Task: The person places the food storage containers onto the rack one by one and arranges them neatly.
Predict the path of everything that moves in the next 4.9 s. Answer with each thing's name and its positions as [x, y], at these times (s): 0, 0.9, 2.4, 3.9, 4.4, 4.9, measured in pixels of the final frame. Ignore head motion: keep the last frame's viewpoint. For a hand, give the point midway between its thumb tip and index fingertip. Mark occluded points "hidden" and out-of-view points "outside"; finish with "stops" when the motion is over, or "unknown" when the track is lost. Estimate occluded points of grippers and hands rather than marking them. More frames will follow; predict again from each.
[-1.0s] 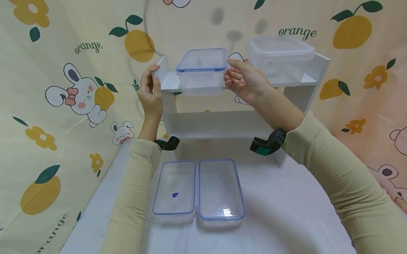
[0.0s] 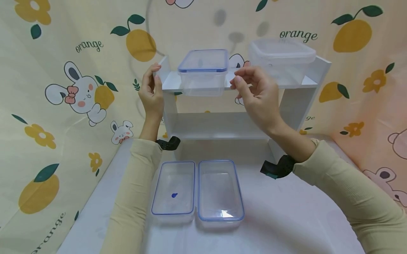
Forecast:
right hand: [239, 78] [220, 90] [210, 83] [222, 112] [229, 125] [236, 138]

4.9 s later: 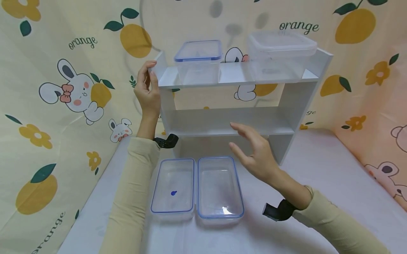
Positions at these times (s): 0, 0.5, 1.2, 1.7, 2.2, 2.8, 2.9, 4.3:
large clear container with blue-rimmed lid: [219, 189] [219, 189] [219, 189] [219, 189] [219, 189] [219, 189] [220, 188] [228, 186]
right hand: [235, 136] [239, 151] [245, 167] [246, 177] [246, 183] [240, 189] [240, 189] [249, 186]

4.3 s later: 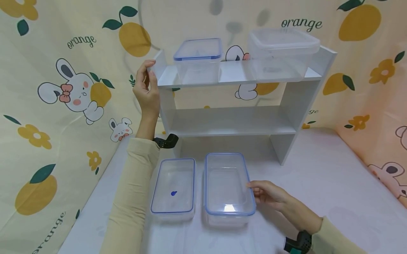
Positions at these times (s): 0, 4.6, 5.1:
large clear container with blue-rimmed lid: [228, 187] hidden [257, 140]

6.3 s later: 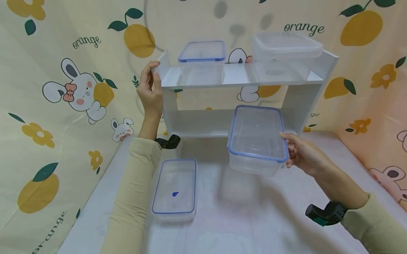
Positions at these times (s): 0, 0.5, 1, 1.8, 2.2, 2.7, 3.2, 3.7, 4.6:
large clear container with blue-rimmed lid: hidden hidden [264, 132] [267, 126] stops

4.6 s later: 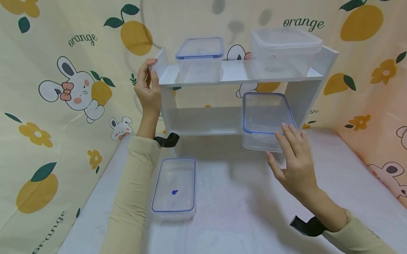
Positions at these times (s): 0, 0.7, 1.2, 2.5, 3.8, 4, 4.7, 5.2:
large clear container with blue-rimmed lid: [268, 121] [268, 120] [268, 116] [268, 112] stops
right hand: [275, 143] [264, 143] [268, 139] [268, 139] [235, 170] [227, 176] [211, 184] [205, 187]

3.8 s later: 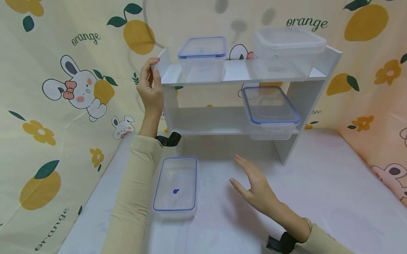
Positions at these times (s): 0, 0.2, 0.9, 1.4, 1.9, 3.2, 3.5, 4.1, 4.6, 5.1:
clear container with blue vent on lid: [176, 186] [176, 186] [176, 186] [176, 186] [176, 186] [179, 186] [181, 185] [186, 184] [191, 182] [196, 179]
right hand: [236, 170] [228, 176] [212, 184] [206, 186] [201, 187] [200, 189] [202, 189] [207, 188] [212, 186] [219, 183]

